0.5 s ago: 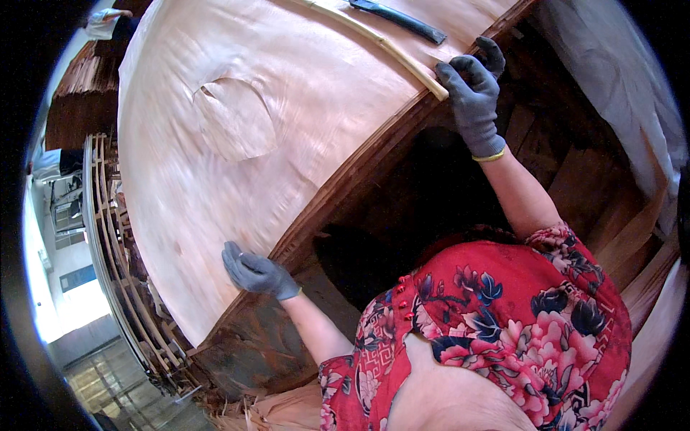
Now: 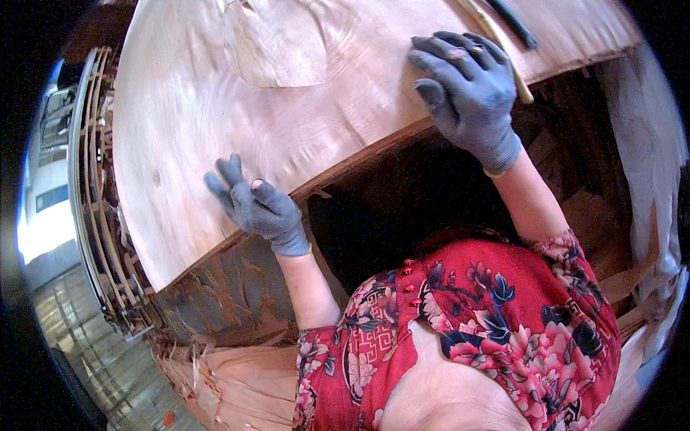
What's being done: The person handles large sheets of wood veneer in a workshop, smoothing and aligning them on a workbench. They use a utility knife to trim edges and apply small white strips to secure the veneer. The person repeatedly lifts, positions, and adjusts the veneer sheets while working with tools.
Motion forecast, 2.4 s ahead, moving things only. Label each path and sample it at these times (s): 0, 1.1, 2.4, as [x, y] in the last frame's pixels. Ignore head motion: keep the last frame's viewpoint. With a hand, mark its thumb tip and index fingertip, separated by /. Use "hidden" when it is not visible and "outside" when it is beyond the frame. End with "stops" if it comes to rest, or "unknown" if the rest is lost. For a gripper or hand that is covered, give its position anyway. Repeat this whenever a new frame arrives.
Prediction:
dark utility knife: [511, 19] outside [351, 51]
left hand: [257, 177]/[237, 159] [261, 176]/[255, 167] [246, 169]/[238, 158]
right hand: [420, 80]/[425, 59] [476, 9]/outside [439, 21]/outside

